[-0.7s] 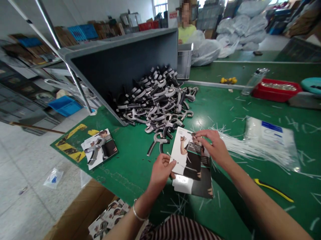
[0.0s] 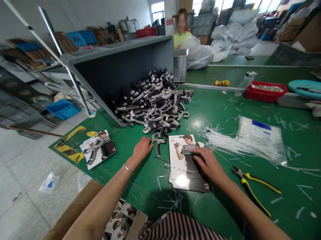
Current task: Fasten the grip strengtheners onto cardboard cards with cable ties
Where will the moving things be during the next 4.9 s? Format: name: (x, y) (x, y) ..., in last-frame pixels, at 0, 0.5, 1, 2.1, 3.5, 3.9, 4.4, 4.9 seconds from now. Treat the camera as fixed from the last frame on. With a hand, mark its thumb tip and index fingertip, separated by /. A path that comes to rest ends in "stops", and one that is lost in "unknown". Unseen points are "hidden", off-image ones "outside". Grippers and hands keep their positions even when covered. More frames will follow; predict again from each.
printed cardboard card: (184, 155) (186, 148) stops
gray and black grip strengthener: (156, 142) (178, 153) (183, 150) (185, 147) (186, 145) (184, 146) (182, 147) (181, 145)
white cable tie: (173, 167) hidden hidden hidden hidden hidden (175, 159) (179, 156)
left hand: (153, 145)/(151, 145) (181, 157)/(180, 152) (175, 149)/(175, 146) (186, 144)/(187, 144) (187, 145)/(187, 147) (188, 162)/(182, 155) (172, 159)/(173, 158) (178, 157)/(179, 158)
right hand: (197, 157)/(193, 154) (184, 161)/(193, 159) (189, 155)/(192, 155) (188, 146)/(187, 147) (188, 146)/(186, 143) (189, 149)/(188, 149) (182, 159)/(181, 163) (181, 156)/(181, 158)

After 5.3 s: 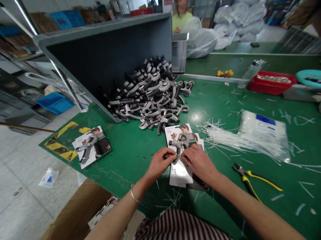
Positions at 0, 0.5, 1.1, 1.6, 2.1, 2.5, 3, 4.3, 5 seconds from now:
printed cardboard card: (181, 145) (181, 145) (182, 143) (183, 145) (188, 149) (186, 147) (186, 145) (183, 145) (79, 149)
gray and black grip strengthener: (180, 144) (180, 144) (183, 141) (181, 141) (188, 144) (186, 141) (186, 140) (183, 142) (76, 148)
yellow and black cutting pliers: (244, 174) (244, 174) (244, 174) (244, 174) (240, 165) (203, 149) (198, 148) (186, 179) (249, 172)
left hand: (176, 157)/(176, 156) (176, 157)/(177, 157) (180, 157)/(178, 154) (171, 151)/(168, 149) (182, 147)/(183, 144) (182, 146)/(180, 139) (184, 144)/(179, 135) (178, 145)/(174, 139) (151, 148)/(148, 141)
right hand: (182, 156)/(183, 160) (180, 157)/(183, 160) (182, 155)/(182, 155) (211, 166)/(212, 156) (250, 181)/(239, 178) (222, 158)/(207, 144) (211, 154)/(201, 142) (203, 182)/(187, 167) (225, 153)/(225, 153)

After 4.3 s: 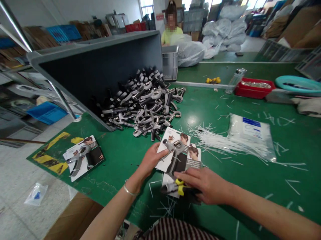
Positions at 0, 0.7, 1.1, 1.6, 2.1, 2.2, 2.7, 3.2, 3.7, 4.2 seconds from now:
printed cardboard card: (173, 151) (69, 162) stops
printed cardboard card: (185, 168) (185, 168) (178, 165) (156, 163) (149, 160) (151, 159) (156, 164) stops
gray and black grip strengthener: (173, 149) (66, 161) stops
yellow and black cutting pliers: (177, 186) (238, 174) stops
white cable tie: hidden hidden (208, 149) (177, 148) (171, 156) (171, 155) (167, 157) (163, 157) stops
left hand: (168, 152)/(166, 145) (143, 156)/(140, 149) (166, 155)/(167, 154) (154, 157)/(155, 153) (156, 157)/(158, 155) (159, 161)/(159, 160) (155, 172)/(160, 163) (157, 169)/(159, 170) (155, 168)/(157, 170) (154, 169)/(158, 169)
right hand: (194, 187)/(178, 173) (216, 157)/(216, 156) (215, 150)/(215, 154) (173, 150)/(173, 150) (165, 156)/(164, 156) (165, 156)/(164, 156) (165, 156)/(164, 156) (166, 157)/(161, 156) (167, 159)/(161, 161) (166, 159)/(161, 160)

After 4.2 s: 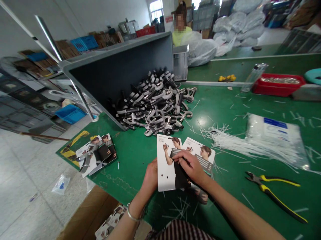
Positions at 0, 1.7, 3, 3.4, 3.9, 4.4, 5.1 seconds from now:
printed cardboard card: (172, 162) (170, 158) (195, 161) (186, 155) (193, 164) (197, 174) (192, 182)
white cable tie: hidden hidden (203, 124) (215, 124) (197, 146) (196, 144) (186, 153)
right hand: (179, 159)/(174, 160) (175, 160)/(172, 159) (204, 125)/(204, 129) (205, 132)/(205, 133) (195, 145)/(193, 146) (191, 149)/(190, 149) (183, 156)/(185, 156)

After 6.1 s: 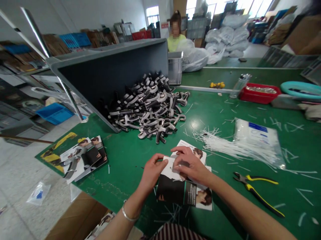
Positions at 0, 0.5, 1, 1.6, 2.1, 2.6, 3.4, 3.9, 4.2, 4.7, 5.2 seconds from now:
printed cardboard card: (182, 184) (185, 169) (191, 153) (189, 156) stops
stack of printed cardboard cards: (192, 157) (187, 175) (193, 158) (195, 168) (195, 168) (195, 168) hidden hidden hidden hidden hidden
gray and black grip strengthener: (160, 134) (160, 134) (160, 134) (161, 131) (189, 146) (188, 154) (190, 154) (190, 155) (190, 154) stops
white cable tie: (173, 161) (171, 173) (182, 165) (182, 165) hidden hidden hidden hidden hidden hidden hidden
left hand: (168, 160)/(166, 159) (170, 173)/(169, 164) (183, 165)/(179, 158) (162, 134)/(160, 132) (185, 150)/(187, 149) (180, 153)/(180, 150) (190, 148)/(191, 149) (190, 149)/(191, 149) (190, 149)/(191, 150) (192, 149)/(191, 151) (190, 144)/(192, 147)
right hand: (176, 164)/(175, 164) (203, 197)/(205, 181) (207, 167)/(206, 156) (210, 164)/(205, 158) (200, 154)/(205, 154) (198, 163)/(200, 161) (193, 153)/(192, 154) (192, 156)/(191, 159) (192, 156)/(192, 159) (193, 152)/(191, 147) (193, 151)/(192, 153)

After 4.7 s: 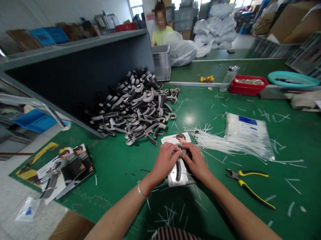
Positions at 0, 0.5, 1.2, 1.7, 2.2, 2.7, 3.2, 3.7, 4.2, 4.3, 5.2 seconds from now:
left hand: (181, 152)/(180, 154) (179, 147)/(182, 149) (180, 150)/(181, 151) (180, 152)/(182, 151) (181, 152)/(180, 155) (181, 177)/(173, 166) (168, 170)/(173, 168) (174, 171)/(175, 171) (172, 170)/(173, 171) (172, 170)/(173, 171) (177, 172)/(178, 173)
right hand: (183, 154)/(180, 149) (183, 153)/(182, 156) (183, 158)/(183, 162) (182, 157)/(182, 160) (185, 153)/(182, 148) (186, 166)/(183, 166) (182, 170)/(181, 173) (185, 172)/(184, 175) (185, 175)/(182, 170) (185, 175)/(184, 173) (186, 172)/(187, 173)

